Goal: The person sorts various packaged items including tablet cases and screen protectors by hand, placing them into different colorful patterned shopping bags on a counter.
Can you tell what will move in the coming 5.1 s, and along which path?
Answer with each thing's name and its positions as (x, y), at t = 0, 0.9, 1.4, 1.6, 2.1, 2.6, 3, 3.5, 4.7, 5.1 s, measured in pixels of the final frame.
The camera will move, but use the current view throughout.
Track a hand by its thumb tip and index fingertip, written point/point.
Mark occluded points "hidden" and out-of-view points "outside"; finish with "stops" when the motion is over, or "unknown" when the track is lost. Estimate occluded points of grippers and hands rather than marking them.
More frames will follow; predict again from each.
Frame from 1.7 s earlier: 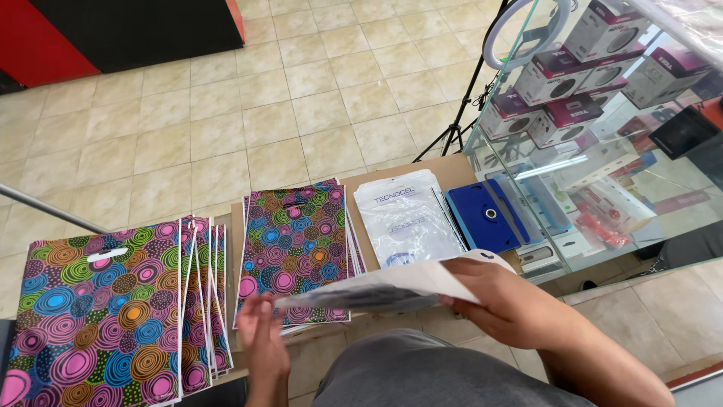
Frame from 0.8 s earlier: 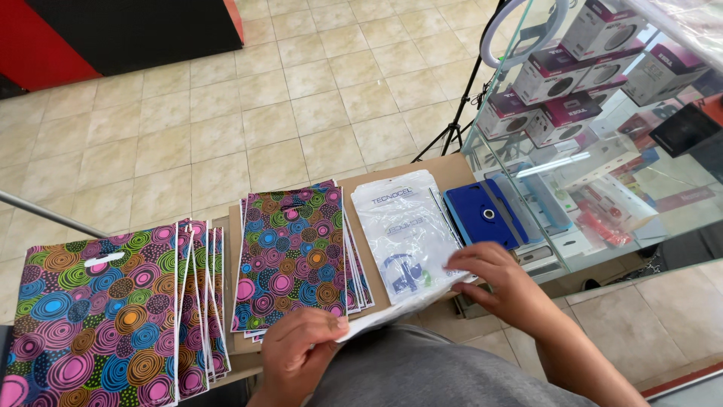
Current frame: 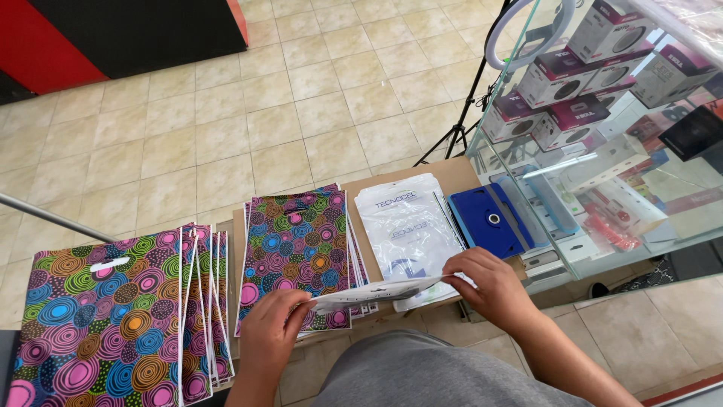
white Tecnocel pouch with black tablet case: (376, 296) (371, 301) (371, 303) (371, 306) (373, 310) (375, 312) (372, 311) (374, 311) (369, 323) (382, 330)
left hand: (313, 305)/(309, 298) (318, 307)/(317, 300) (328, 309)/(330, 303) (332, 313)/(334, 312) (341, 317)/(346, 309) (368, 323)/(360, 306) (366, 313)/(366, 315) (355, 316)/(349, 314) (326, 345)/(304, 340) (340, 335)/(321, 327)
right hand: (443, 278)/(445, 276) (420, 290)/(422, 283) (416, 292)/(418, 289) (411, 303)/(413, 299) (411, 302)/(410, 307) (395, 306)/(398, 308) (383, 306)/(385, 309) (392, 301)/(401, 295) (406, 324)/(401, 284) (394, 348)/(375, 298)

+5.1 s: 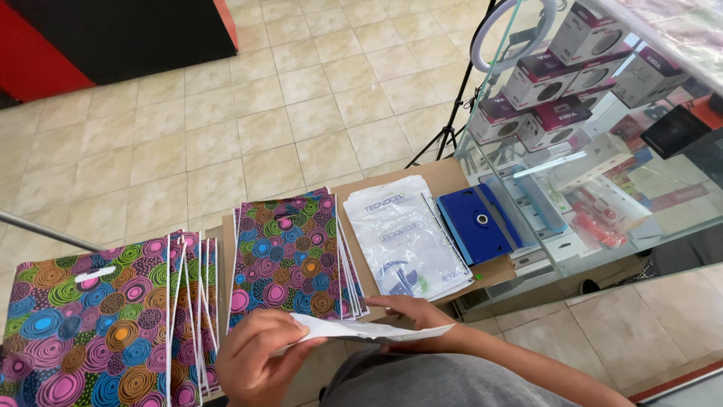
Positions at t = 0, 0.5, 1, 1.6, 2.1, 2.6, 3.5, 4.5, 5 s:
white Tecnocel pouch with black tablet case: (367, 332) (446, 256) (480, 258) (463, 244) (469, 252) (477, 248) (442, 228) (404, 246) (374, 235)
small colorful swirl-patterned shopping bag: (287, 260) (287, 260) (278, 258) (322, 278) (322, 278) (309, 277) (311, 273) (330, 318) (350, 320)
left hand: (323, 339)/(303, 332) (317, 242)/(306, 232) (309, 266)/(309, 261) (303, 315)/(318, 316) (399, 309)/(379, 284) (369, 288)/(360, 294) (371, 304)/(349, 256) (303, 279)/(282, 248) (320, 278)/(315, 271)
right hand: (382, 350)/(362, 301) (451, 297)/(452, 301) (478, 297)/(478, 304) (465, 285)/(468, 294) (470, 293)/(471, 302) (476, 291)/(476, 300) (425, 274)/(443, 288) (411, 301)/(410, 280) (446, 287)/(429, 227)

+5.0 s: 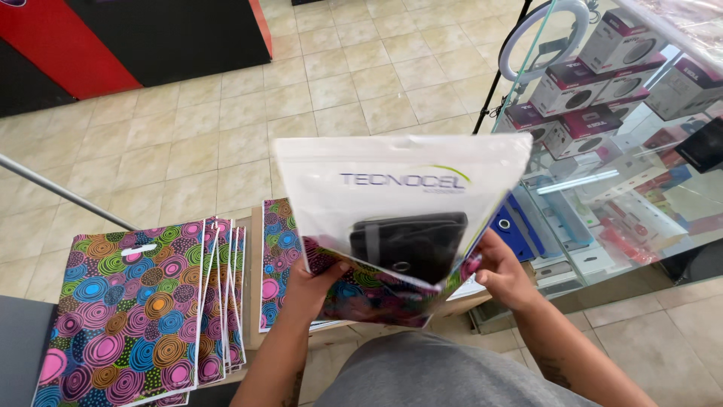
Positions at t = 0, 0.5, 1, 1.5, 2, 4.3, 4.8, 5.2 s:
white Tecnocel pouch with black tablet case: (401, 226) (370, 250) (356, 280) hidden hidden hidden hidden hidden
small colorful swirl-patterned shopping bag: (378, 296) (367, 292) (347, 295) (339, 313) (305, 318) hidden hidden hidden
left hand: (346, 266)/(342, 259) (318, 284)/(309, 273) (309, 291)/(301, 289) (292, 324)/(285, 305) (249, 341)/(240, 332) unknown
right hand: (470, 276)/(456, 221) (449, 262)/(452, 260) (420, 269)/(424, 243) (412, 283)/(407, 280) (420, 224)/(411, 174) (356, 302)/(356, 303) (408, 260)/(402, 258) (434, 234)/(423, 226)

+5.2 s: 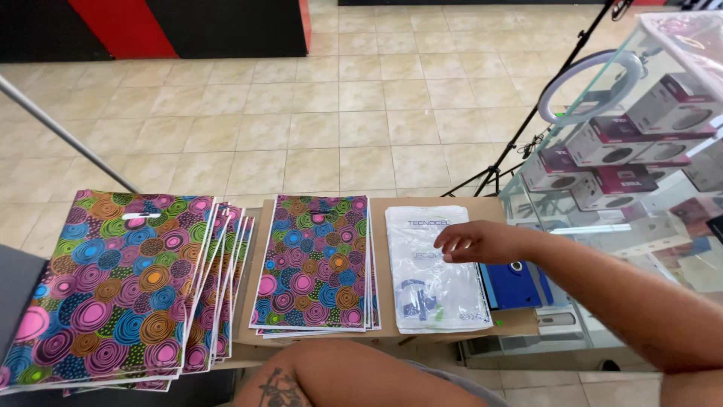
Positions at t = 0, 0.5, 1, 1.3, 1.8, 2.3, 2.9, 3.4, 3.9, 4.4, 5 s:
dark blue tablet case: (515, 277) (515, 277) (508, 272) (509, 282) (510, 289) (461, 300) (410, 310) (388, 291) (350, 265) (363, 304) (344, 339)
white Tecnocel zip pouch: (436, 271) (436, 271) (427, 271) (400, 284) (324, 282) (312, 284) (323, 271) (340, 285) (344, 253) (345, 284) (342, 319)
white Tecnocel zip pouch: hidden hidden hidden (444, 229) (424, 262) stops
right hand: (446, 258)/(436, 247) (530, 282)/(527, 295) (513, 293)/(507, 304) (515, 309)/(512, 309) (522, 314)/(526, 310) (485, 316)/(484, 308) (433, 303)/(434, 292) (414, 304)/(408, 284) (412, 330)/(407, 294) (404, 298)/(404, 289) (417, 292)/(418, 287)

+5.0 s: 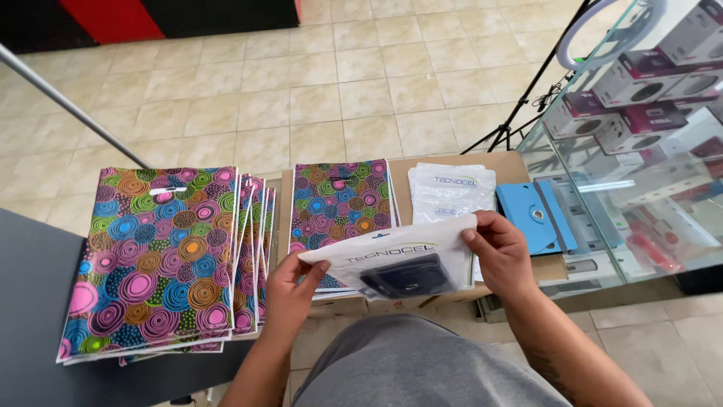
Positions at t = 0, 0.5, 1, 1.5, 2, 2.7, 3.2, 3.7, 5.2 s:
dark blue tablet case: (407, 277) (383, 285) (434, 272) (490, 236) (508, 235) (510, 236) (513, 238) (516, 237) hidden
white Tecnocel zip pouch: (395, 263) (389, 275) (438, 261) (493, 233) (508, 229) (510, 230) (513, 233) (521, 236) (542, 243)
left hand: (328, 266)/(322, 253) (326, 268)/(329, 258) (377, 242)/(381, 233) (433, 221)/(431, 217) (447, 226)/(448, 225) (456, 227)/(451, 221) (470, 228)/(466, 226) (486, 225)/(480, 225) (523, 235)/(520, 234)
right hand: (467, 233)/(467, 228) (466, 277)/(467, 269) (522, 258)/(517, 254) (567, 236)/(563, 230) (572, 213)/(566, 212) (568, 218)/(565, 213) (565, 226)/(564, 219) (565, 232)/(565, 225) (559, 229)/(562, 229)

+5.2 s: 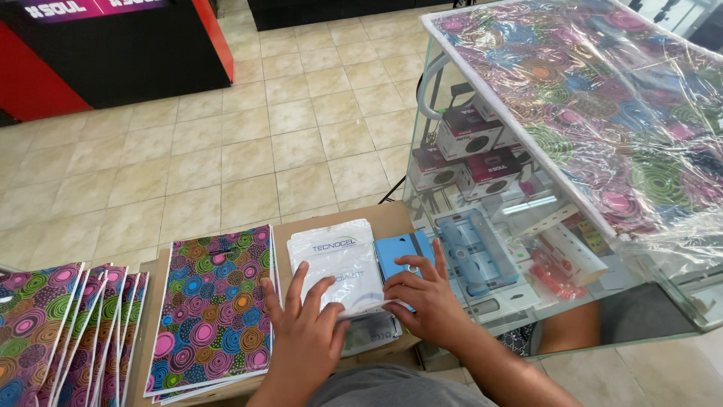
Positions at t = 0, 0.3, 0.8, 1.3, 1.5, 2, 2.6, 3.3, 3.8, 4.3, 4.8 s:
dark blue tablet case: hidden hidden hidden hidden hidden (317, 353) (340, 352) (407, 298) (408, 287) (402, 288) (399, 293)
white Tecnocel zip pouch: (364, 321) (363, 320) (361, 320) (357, 317) (350, 322) (326, 346) (335, 337) (429, 255) (429, 248) (423, 249) (419, 256)
small colorful swirl-patterned shopping bag: (215, 309) (215, 309) (215, 309) (215, 309) (215, 309) (215, 309) (215, 309) (229, 300) (214, 322) (240, 334) (248, 333)
left hand: (341, 316)/(338, 316) (346, 319)/(345, 312) (350, 308)/(349, 315) (346, 307)/(344, 314) (325, 312)/(319, 319) (269, 343)/(259, 344) (237, 343)/(234, 332) (254, 344)/(254, 340) (217, 384)/(218, 373) (225, 400)/(234, 401) (314, 314)/(298, 312)
right hand: (384, 302)/(387, 302) (381, 304)/(382, 306) (365, 311)/(364, 308) (360, 307)/(368, 308) (369, 309)/(380, 309) (390, 323)/(404, 319) (376, 354)/(370, 326) (430, 301)/(439, 300) (431, 292)/(441, 289) (425, 289)/(437, 304) (422, 294)/(424, 300)

